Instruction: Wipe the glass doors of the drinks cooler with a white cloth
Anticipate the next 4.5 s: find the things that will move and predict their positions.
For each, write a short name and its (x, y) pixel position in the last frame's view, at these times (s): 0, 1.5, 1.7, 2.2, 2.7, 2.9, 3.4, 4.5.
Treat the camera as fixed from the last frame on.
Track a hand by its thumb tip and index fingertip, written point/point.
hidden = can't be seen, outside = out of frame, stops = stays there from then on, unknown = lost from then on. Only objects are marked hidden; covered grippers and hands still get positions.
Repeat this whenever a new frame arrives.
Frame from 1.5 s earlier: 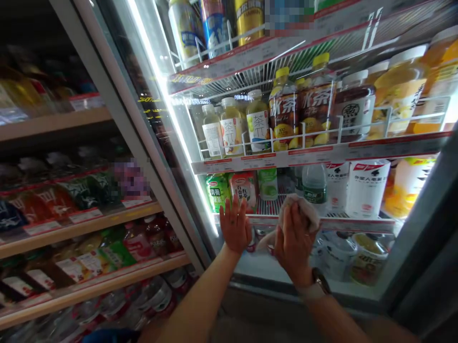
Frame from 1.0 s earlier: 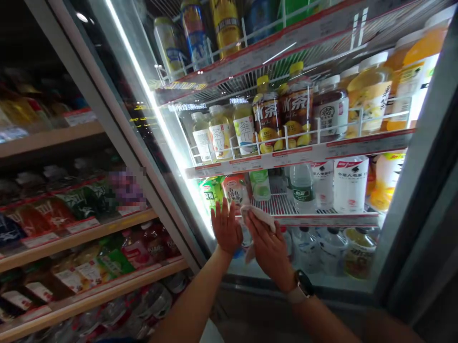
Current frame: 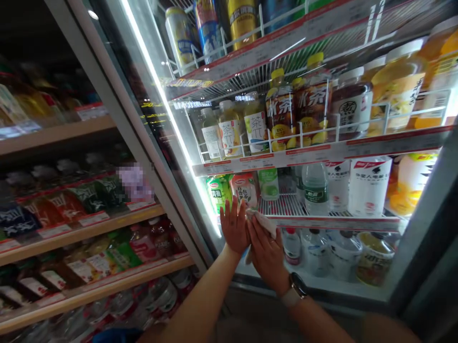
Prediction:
white cloth: (262, 226) (281, 221) (369, 208) (287, 218) (313, 209) (400, 209) (261, 226) (263, 224)
right hand: (256, 241)/(248, 222) (278, 239)/(271, 220) (327, 221)/(363, 200) (274, 236)/(271, 216) (298, 229)/(305, 208) (346, 215)/(401, 196) (258, 244)/(250, 226) (258, 241)/(251, 222)

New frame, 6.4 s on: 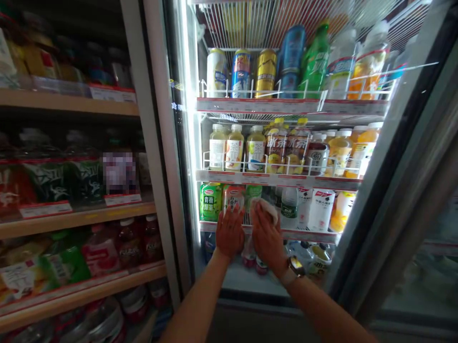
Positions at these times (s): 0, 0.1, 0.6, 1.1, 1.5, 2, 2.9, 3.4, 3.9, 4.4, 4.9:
white cloth: (264, 212) (255, 228) (289, 195) (258, 234) (287, 200) (262, 217) (235, 204) (231, 199) (248, 216) (201, 199) (239, 216)
left hand: (240, 227)/(244, 210) (240, 226)/(244, 209) (238, 227)/(243, 209) (240, 227)/(244, 210) (243, 226)/(243, 209) (244, 228)/(244, 210) (241, 220)/(238, 203) (239, 212)/(236, 195) (252, 231)/(248, 213) (211, 209)/(201, 193) (247, 231)/(247, 215)
right hand: (257, 228)/(252, 210) (251, 241)/(242, 224) (276, 210)/(279, 190) (253, 249)/(245, 233) (273, 217)/(278, 198) (256, 232)/(251, 215) (257, 208)/(251, 190) stops

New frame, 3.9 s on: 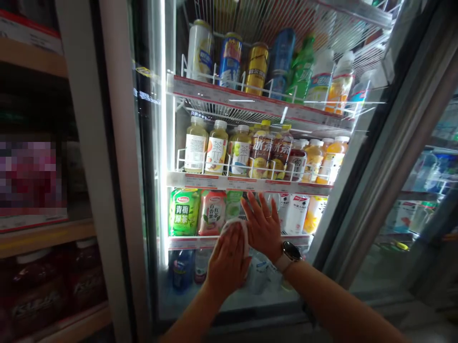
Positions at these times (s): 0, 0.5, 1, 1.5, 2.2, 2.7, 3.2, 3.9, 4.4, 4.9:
white cloth: (235, 232) (174, 214) (224, 231) (185, 214) (163, 217) (234, 251) (186, 217) (203, 221) (222, 236) (198, 219)
left hand: (238, 249)/(236, 228) (188, 226)/(176, 207) (233, 249)/(234, 231) (204, 229)/(190, 213) (183, 229)/(167, 212) (233, 265)/(245, 250) (202, 233)/(193, 216) (212, 237)/(211, 220) (226, 253)/(233, 234) (210, 236)/(204, 220)

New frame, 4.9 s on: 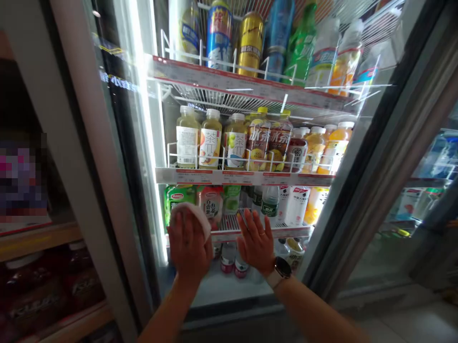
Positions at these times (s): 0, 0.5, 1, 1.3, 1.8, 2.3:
white cloth: (192, 217) (191, 221) (226, 240) (214, 230) (172, 216) (187, 219)
left hand: (206, 234)/(197, 218) (201, 237)/(198, 219) (229, 255)/(234, 238) (219, 246)/(223, 228) (193, 229)/(178, 214) (200, 235)/(192, 218)

